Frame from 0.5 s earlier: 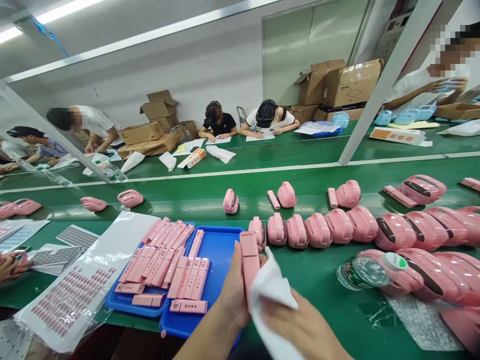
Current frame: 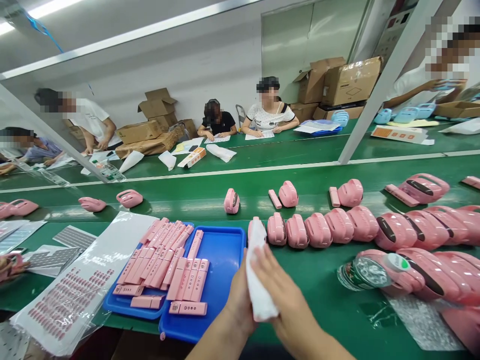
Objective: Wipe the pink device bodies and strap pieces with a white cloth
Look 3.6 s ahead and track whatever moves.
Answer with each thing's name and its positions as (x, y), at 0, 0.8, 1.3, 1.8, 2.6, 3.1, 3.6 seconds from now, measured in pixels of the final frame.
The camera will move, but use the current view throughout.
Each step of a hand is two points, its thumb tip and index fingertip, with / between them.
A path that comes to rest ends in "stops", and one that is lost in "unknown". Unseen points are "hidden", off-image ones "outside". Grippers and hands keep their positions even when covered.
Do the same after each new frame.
white cloth: (259, 272) (253, 262) (254, 235) (289, 252) (374, 332) outside outside
pink strap piece: (251, 250) (238, 271) (248, 257) (244, 257) (233, 212) (230, 198) (230, 198)
pink device body with handle: (465, 328) (465, 328) (465, 328) (465, 328) (465, 328) (465, 328) (445, 340)
left hand: (250, 253)/(266, 256) (234, 246)/(245, 256) (241, 231)/(255, 238) (239, 231)/(252, 246) unknown
right hand: (261, 299)/(252, 263) (250, 253)/(241, 262) (255, 243)/(251, 229) (270, 249)/(268, 238) (370, 306)/(370, 331) outside (468, 313)/(476, 342)

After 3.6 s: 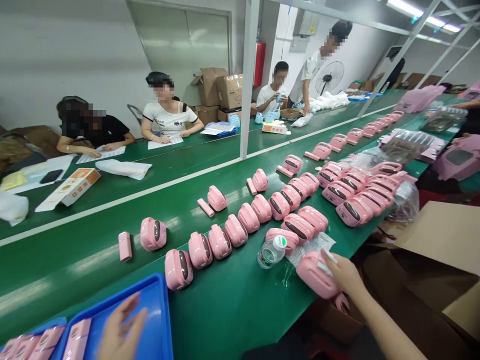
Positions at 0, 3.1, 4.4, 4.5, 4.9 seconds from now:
white cloth: (327, 263) (260, 247) (166, 349) outside outside
pink device body with handle: (317, 274) (209, 337) outside outside outside
left hand: (165, 313)/(157, 300) outside/(205, 329) outside/(122, 346) outside/(123, 349) outside
right hand: (319, 251)/(326, 267) (263, 251)/(262, 238) outside outside outside

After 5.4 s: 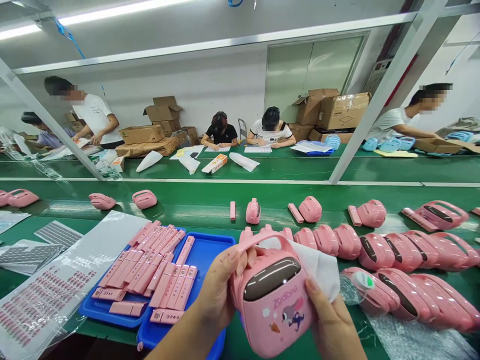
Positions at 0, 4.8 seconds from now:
white cloth: (321, 272) (295, 257)
pink device body with handle: (274, 297) (219, 206)
pink strap piece: (185, 250) (241, 250)
left hand: (240, 250)/(240, 278) (236, 237)/(245, 244)
right hand: (304, 275)/(287, 263) (295, 258)/(287, 254)

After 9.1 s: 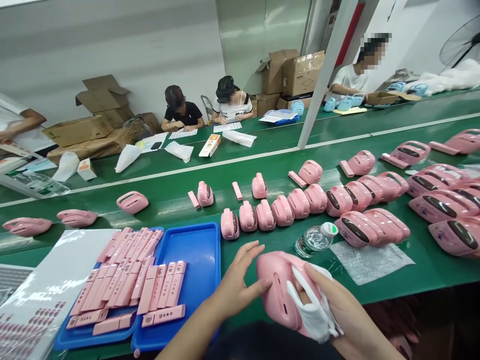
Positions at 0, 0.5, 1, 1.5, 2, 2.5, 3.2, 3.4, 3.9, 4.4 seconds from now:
white cloth: (315, 308) (306, 319) (303, 322) (305, 324) (304, 323) (303, 320) (304, 317) (303, 317) (307, 313) (308, 313)
pink device body with handle: (287, 290) (281, 305) stops
left hand: (271, 284)/(268, 254) (253, 293)/(264, 263) (262, 308)/(263, 263) (263, 310)/(264, 266) (262, 308)/(264, 267) (262, 307)/(264, 266) (262, 311)/(263, 265) (258, 310)/(264, 267) (255, 315)/(262, 269) (258, 320)/(263, 272)
right hand: (299, 262)/(286, 259) (287, 272)/(277, 276) (284, 273)/(277, 278) (286, 274)/(276, 276) (285, 275)/(276, 279) (286, 273)/(275, 276) (286, 270)/(275, 274) (287, 270)/(279, 278) (292, 270)/(281, 274) (293, 270)/(282, 277)

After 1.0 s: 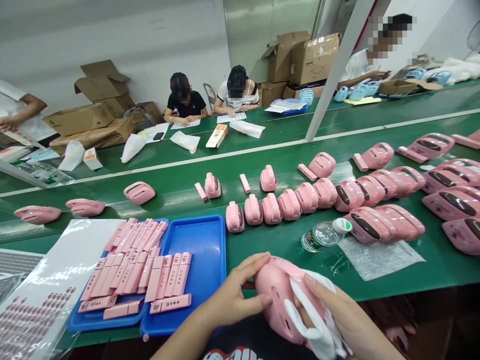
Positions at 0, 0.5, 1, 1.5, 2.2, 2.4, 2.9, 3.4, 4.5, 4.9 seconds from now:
white cloth: (318, 320) (320, 322) (318, 321) (317, 317) (317, 314) (317, 314) (319, 310) (319, 309) (313, 307) (306, 301)
left hand: (272, 303)/(271, 258) (273, 305)/(273, 261) (272, 303)/(274, 261) (272, 302)/(273, 261) (271, 305)/(271, 260) (266, 304)/(272, 261) (263, 308)/(270, 263) (267, 313)/(271, 266) (262, 297)/(268, 264) (268, 297)/(265, 261)
right hand: (298, 269)/(288, 273) (300, 271)/(287, 272) (299, 272)/(287, 274) (300, 270)/(285, 271) (298, 267)/(285, 269) (300, 266)/(290, 273) (304, 265)/(290, 269) (304, 266)/(292, 272) (297, 263)/(287, 264) (290, 262)/(281, 264)

